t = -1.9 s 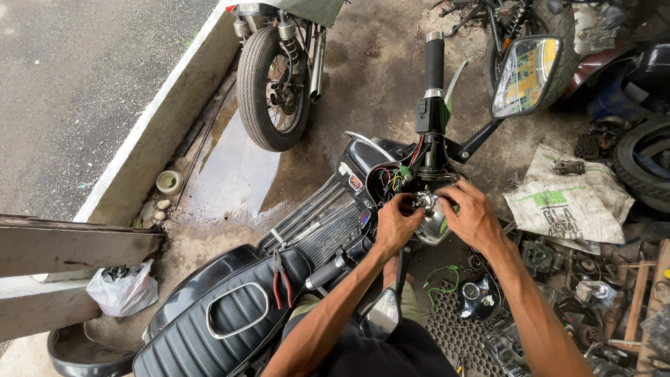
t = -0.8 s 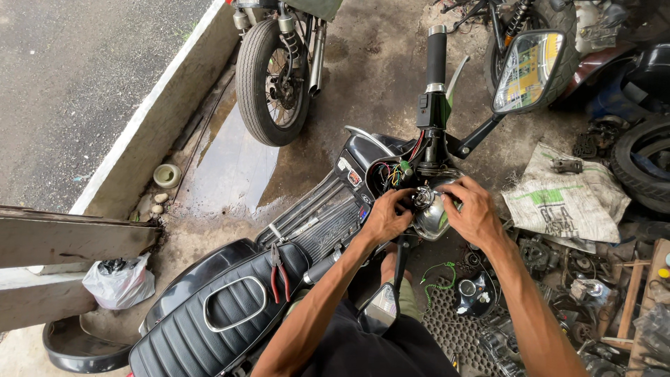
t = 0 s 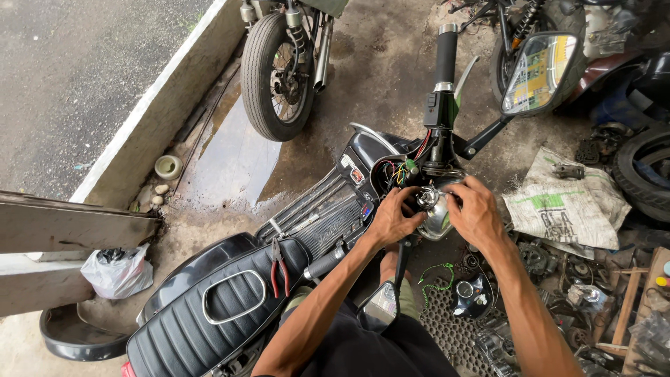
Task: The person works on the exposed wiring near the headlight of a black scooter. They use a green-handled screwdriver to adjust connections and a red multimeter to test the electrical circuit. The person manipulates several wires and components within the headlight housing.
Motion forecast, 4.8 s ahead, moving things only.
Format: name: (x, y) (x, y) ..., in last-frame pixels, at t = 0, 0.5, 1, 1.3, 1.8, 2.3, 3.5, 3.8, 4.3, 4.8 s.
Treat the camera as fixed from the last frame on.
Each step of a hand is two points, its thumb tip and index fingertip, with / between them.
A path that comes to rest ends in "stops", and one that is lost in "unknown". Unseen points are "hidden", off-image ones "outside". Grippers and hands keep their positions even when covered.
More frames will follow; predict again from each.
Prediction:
left hand: (423, 217)/(419, 192) (426, 214)/(412, 186) (424, 208)/(412, 187) (420, 202)/(412, 196) (420, 199)/(415, 197) (426, 204)/(421, 200) (409, 202)/(415, 180) (413, 202)/(415, 177) (417, 197)/(419, 186) (427, 206)/(422, 190)
right hand: (449, 199)/(445, 196) (442, 188)/(438, 185) (439, 185)/(435, 181) (436, 186)/(432, 183) (435, 187)/(434, 184) (438, 185)/(436, 184) (448, 193)/(444, 189) (450, 197)/(446, 193) (448, 201)/(443, 197) (444, 197)/(441, 191)

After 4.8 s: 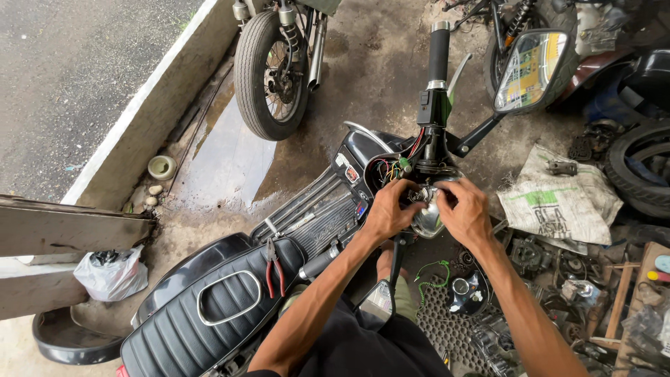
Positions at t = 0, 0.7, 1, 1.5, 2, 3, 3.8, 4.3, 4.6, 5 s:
chrome headlight reflector: (428, 213) (432, 211) (429, 212) (431, 209) (436, 201) (440, 194) (442, 193) (442, 194) (438, 194) (437, 197)
metal headlight bulb with red tip: (422, 195) (406, 195) (406, 196) (409, 193) (404, 188) (421, 195) stops
green-handled screwdriver: hidden hidden (420, 192) (422, 192) (426, 200) (433, 215) (429, 218) (431, 218) (434, 221) (438, 222)
left hand: (421, 202)/(416, 186) (393, 187)/(395, 177) (397, 190)/(400, 179) (400, 187)/(400, 179) (398, 187)/(394, 179) (417, 200)/(415, 188) (420, 202)/(414, 192) (420, 199)/(417, 187) (417, 200)/(414, 185) (415, 200)/(415, 186)
right hand: (438, 193)/(435, 188) (424, 182)/(423, 179) (426, 189)/(424, 186) (435, 193)/(426, 191) (412, 203)/(414, 196) (425, 213)/(429, 208) (425, 215)/(428, 213) (424, 214)/(428, 214) (427, 216)/(431, 217) (428, 216)/(433, 218)

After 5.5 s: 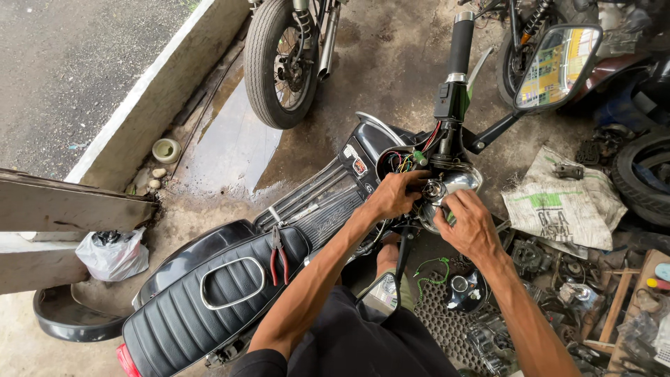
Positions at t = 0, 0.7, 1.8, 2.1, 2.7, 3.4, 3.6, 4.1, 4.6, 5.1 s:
chrome headlight reflector: (450, 191) (452, 194) (440, 203) (442, 201) (443, 202) stops
green-handled screwdriver: (447, 215) (456, 216) (456, 209) (457, 207) (455, 209) (458, 209) (457, 209) (458, 209) (462, 206) (469, 197)
left hand: (421, 195)/(433, 171) (431, 205)/(440, 179) (431, 206)/(435, 169) (432, 204)/(434, 175) (433, 203)/(442, 186) (433, 192)/(437, 182) (432, 193)/(436, 183) (431, 191)/(428, 175) (436, 202)/(439, 177) (437, 204)/(439, 172)
right hand: (439, 207)/(445, 209) (447, 211)/(453, 212) (447, 190)/(451, 191) (445, 201)/(449, 202) (441, 203)/(445, 199) (444, 200)/(449, 198) (444, 199)/(449, 198) (446, 199)/(450, 200) (455, 199)/(457, 199) (465, 190)/(464, 189)

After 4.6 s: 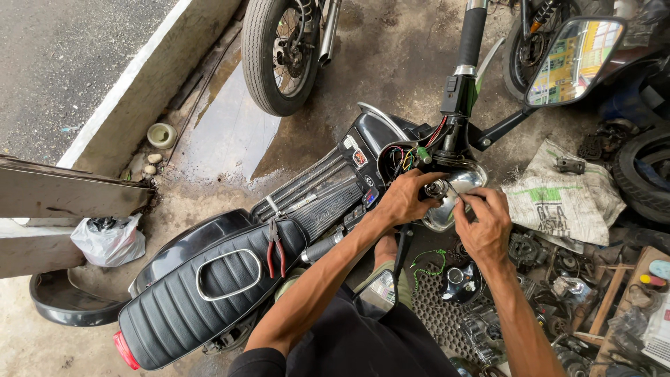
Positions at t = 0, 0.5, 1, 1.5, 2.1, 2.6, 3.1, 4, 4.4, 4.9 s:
green-handled screwdriver: (466, 206) (474, 197) (473, 181) (471, 184) (468, 198) (463, 202) (455, 210) hidden hidden hidden
left hand: (439, 201)/(443, 175) (440, 203)/(443, 170) (441, 205)/(449, 170) (437, 209)/(443, 174) (438, 203)/(444, 174) (438, 202)/(443, 174) (440, 203)/(437, 170) (434, 213)/(433, 201) (434, 213)/(433, 207) (431, 212)/(439, 199)
right hand: (459, 199)/(461, 199) (469, 189)/(469, 188) (467, 177)/(468, 177) (469, 182)/(466, 179) (465, 194)/(458, 186) (454, 201)/(449, 198) (450, 203)/(446, 196) (450, 203)/(443, 184) (452, 202)/(449, 181) (457, 201)/(449, 176)

